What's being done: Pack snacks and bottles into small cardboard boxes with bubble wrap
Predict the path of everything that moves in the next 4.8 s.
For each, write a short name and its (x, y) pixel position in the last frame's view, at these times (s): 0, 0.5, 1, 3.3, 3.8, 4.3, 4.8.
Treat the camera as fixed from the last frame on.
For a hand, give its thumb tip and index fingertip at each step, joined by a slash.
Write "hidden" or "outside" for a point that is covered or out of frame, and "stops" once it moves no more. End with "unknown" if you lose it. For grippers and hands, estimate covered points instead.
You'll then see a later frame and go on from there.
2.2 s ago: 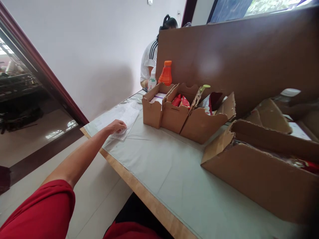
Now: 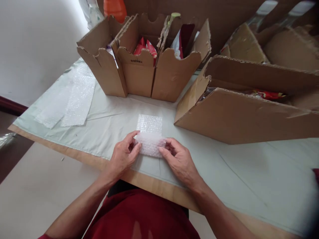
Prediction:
bubble wrap strip: (150, 136) (148, 133) (150, 143) (261, 131) (284, 126) (233, 165) hidden
cardboard box with rice cracker pack: (244, 103) (244, 103) (244, 103) (256, 120) (260, 108) (195, 154) (268, 156)
left hand: (140, 145)/(140, 133) (139, 149)/(138, 131) (140, 147)/(144, 138) (221, 125)/(245, 126) (204, 124)/(194, 86) unknown
right hand: (161, 147)/(159, 146) (153, 151)/(146, 149) (162, 154)/(158, 148) (276, 104)/(295, 114) outside (262, 187)/(256, 164) (264, 205)/(273, 188)

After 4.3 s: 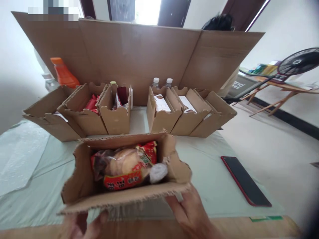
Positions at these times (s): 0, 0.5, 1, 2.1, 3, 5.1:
cardboard box with rice cracker pack: (127, 174) (162, 161) (156, 141) (142, 116) (137, 106) (137, 106)
cardboard box with maroon and white pouch: (117, 110) (117, 110) (117, 110) (117, 110) (117, 110) (127, 148)
right hand: (166, 182)/(163, 167) (181, 195)/(186, 179) (169, 165)/(168, 161) (151, 145)/(149, 146) (153, 144)/(149, 144) (153, 157)/(151, 150)

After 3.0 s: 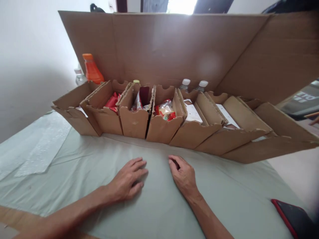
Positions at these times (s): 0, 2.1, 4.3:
cardboard box with maroon and white pouch: (136, 112) (140, 159) (165, 141)
left hand: (140, 178)/(149, 167) (111, 194)/(109, 172) (56, 174)/(60, 175)
right hand: (170, 159)/(165, 156) (170, 179)/(167, 166) (163, 207)/(157, 195)

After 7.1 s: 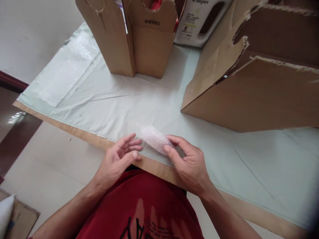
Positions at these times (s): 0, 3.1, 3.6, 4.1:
cardboard box with maroon and white pouch: (254, 76) outside hidden (237, 106)
left hand: (139, 149)/(138, 136) (214, 125)/(198, 105) (195, 129)/(183, 102) (166, 103)/(159, 85)
right hand: (165, 145)/(161, 140) (315, 151)/(297, 136) (310, 157)/outside (235, 158)/(246, 140)

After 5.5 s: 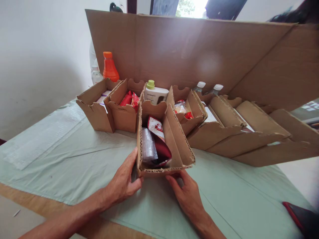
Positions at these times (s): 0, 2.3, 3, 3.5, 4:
bubble wrap strip: (149, 146) (122, 97) hidden hidden hidden
cardboard box with maroon and white pouch: (160, 141) (153, 105) stops
cardboard box with red snack bags: (126, 106) (126, 106) (118, 137) (145, 169) (155, 171)
left hand: (140, 177)/(142, 154) (127, 206)/(136, 184) outside unknown
right hand: (169, 172)/(168, 173) (126, 124)/(117, 116) (143, 166)/(128, 163) (198, 208)/(179, 200) unknown

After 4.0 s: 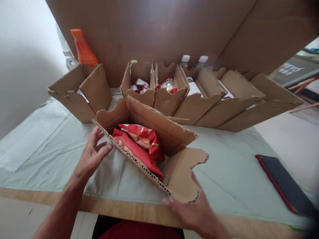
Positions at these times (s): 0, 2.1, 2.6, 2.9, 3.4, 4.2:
bubble wrap strip: (31, 136) (80, 170) (114, 208) (115, 194) (111, 158) (109, 153)
cardboard box with red snack bags: (147, 149) (169, 121) stops
left hand: (111, 145)/(105, 130) (63, 186)/(79, 179) (94, 197)/(103, 182) (100, 154)/(98, 144) (97, 214)/(106, 182) (104, 191)/(107, 177)

